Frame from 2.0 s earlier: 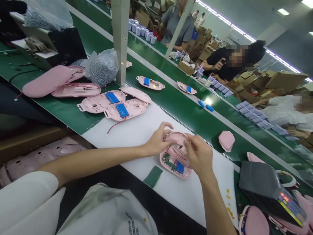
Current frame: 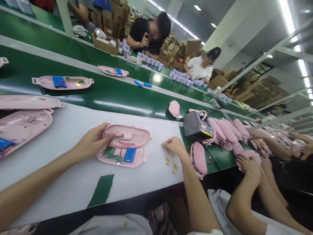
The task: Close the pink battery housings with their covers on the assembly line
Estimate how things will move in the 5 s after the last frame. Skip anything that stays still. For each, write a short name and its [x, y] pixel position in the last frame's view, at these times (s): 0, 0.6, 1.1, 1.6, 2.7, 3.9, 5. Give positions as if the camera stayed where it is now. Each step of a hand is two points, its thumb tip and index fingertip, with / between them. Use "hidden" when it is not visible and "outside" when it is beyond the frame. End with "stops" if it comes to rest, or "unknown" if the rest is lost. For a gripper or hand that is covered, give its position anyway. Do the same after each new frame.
left hand: [119, 133]/[117, 132] [119, 132]/[117, 131] [116, 133]/[117, 133] [121, 136]/[123, 134] [119, 142]/[122, 138] [117, 142]/[122, 135] unknown
right hand: [163, 146]/[167, 148] [208, 137]/[203, 140] [183, 131]/[183, 132] [131, 129]/[127, 125] [122, 136]/[125, 126] [122, 133]/[130, 133] [161, 164]/[159, 162]

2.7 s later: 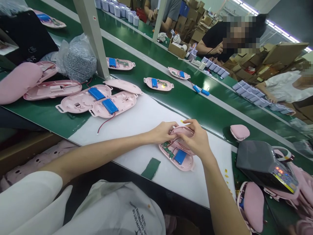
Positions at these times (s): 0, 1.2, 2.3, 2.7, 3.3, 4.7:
pink housing with blue battery: [177, 156] [177, 156] hidden hidden [220, 122] [220, 122]
pink oval cover: [183, 138] [179, 137] hidden hidden [224, 118] [224, 118]
pink housing with blue battery: [246, 209] [246, 209] [246, 209] [246, 209] hidden [173, 156]
pink oval cover: [254, 206] [254, 206] [254, 206] [254, 206] hidden [185, 159]
right hand: [181, 132]/[185, 124] [179, 129]/[185, 132] [215, 178]/[211, 174] [287, 180]/[276, 183] [299, 209]/[290, 209] [191, 173]/[197, 149]

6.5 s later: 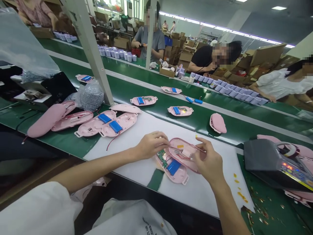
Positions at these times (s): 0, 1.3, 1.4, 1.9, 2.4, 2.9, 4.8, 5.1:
pink housing with blue battery: [172, 167] [172, 167] [172, 167] [172, 167] [172, 167] [165, 166] [238, 141] [238, 141]
pink oval cover: [187, 154] [169, 141] [168, 141] [169, 143] [169, 143] [164, 154] [238, 136] [238, 136]
pink housing with blue battery: [180, 111] [180, 111] [180, 111] [180, 111] [180, 111] [180, 111] [182, 173] [183, 179]
left hand: [168, 144]/[169, 146] [162, 142]/[164, 135] [162, 141]/[164, 135] [162, 143]/[164, 136] [162, 141]/[164, 139] [154, 152]/[167, 152] [178, 173]/[174, 154] [173, 232]/[190, 204]
right hand: [198, 152]/[196, 141] [167, 136]/[169, 140] [166, 137]/[167, 140] [164, 135]/[170, 136] [168, 134]/[171, 135] [173, 159]/[169, 160] unknown

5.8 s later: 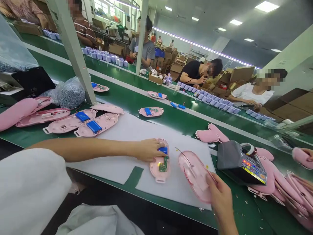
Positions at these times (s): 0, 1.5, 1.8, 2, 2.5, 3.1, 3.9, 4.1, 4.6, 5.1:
pink housing with blue battery: [160, 161] [148, 177] [148, 177] [148, 177] [148, 177] [148, 177] [148, 173] [148, 173] [149, 171] [149, 171]
pink oval cover: [197, 175] hidden [151, 159] [154, 158] [151, 151] [149, 151] [167, 159] [157, 156] [144, 152] [143, 152]
left hand: [155, 162]/[164, 158] [142, 150]/[144, 148] [142, 152]/[145, 152] [143, 148]/[145, 149] [145, 148]/[146, 139] [137, 151]/[142, 141] [131, 153]/[137, 152] [131, 151]/[137, 151] [136, 149]/[138, 150] [141, 149]/[137, 143]

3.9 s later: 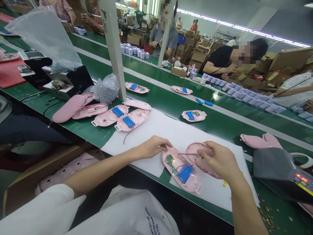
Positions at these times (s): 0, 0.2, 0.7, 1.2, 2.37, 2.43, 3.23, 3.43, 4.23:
pink housing with blue battery: [181, 170] [181, 169] [182, 167] [182, 167] [182, 167] [182, 167] [182, 167] [182, 167] [188, 167]
pink oval cover: [204, 160] [192, 155] [181, 150] [179, 150] [190, 147] [194, 147] [182, 145] [184, 145] [185, 163]
left hand: [167, 149]/[173, 149] [167, 148]/[173, 148] [174, 147]/[175, 148] [178, 147]/[172, 140] [192, 145]/[185, 142] [190, 145]/[185, 143] [179, 142]/[181, 141] [178, 142]/[180, 141] [177, 169]/[185, 156]
right hand: [202, 150]/[199, 149] [193, 149]/[190, 147] [185, 147]/[181, 146] [179, 144]/[179, 144] unknown

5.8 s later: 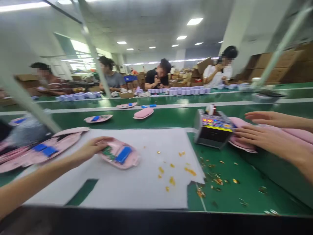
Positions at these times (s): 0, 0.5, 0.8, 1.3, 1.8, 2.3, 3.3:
pink housing with blue battery: [119, 153] [118, 156] [113, 160] [112, 163] stops
pink oval cover: hidden [138, 181] [118, 143] [123, 143] [111, 140] [106, 147] [110, 143]
left hand: [108, 140]/[111, 139] [104, 146]/[109, 148] [94, 145]/[98, 146] [86, 143]/[91, 145] [92, 141]/[95, 139] [96, 146]/[97, 141] [101, 143]/[106, 144]
right hand: [267, 122]/[255, 123] [134, 156]/[139, 153] [114, 131]/[123, 134] [108, 142]/[126, 137] [99, 145]/[113, 138] [100, 143]/[105, 145] [185, 133]/[188, 139]

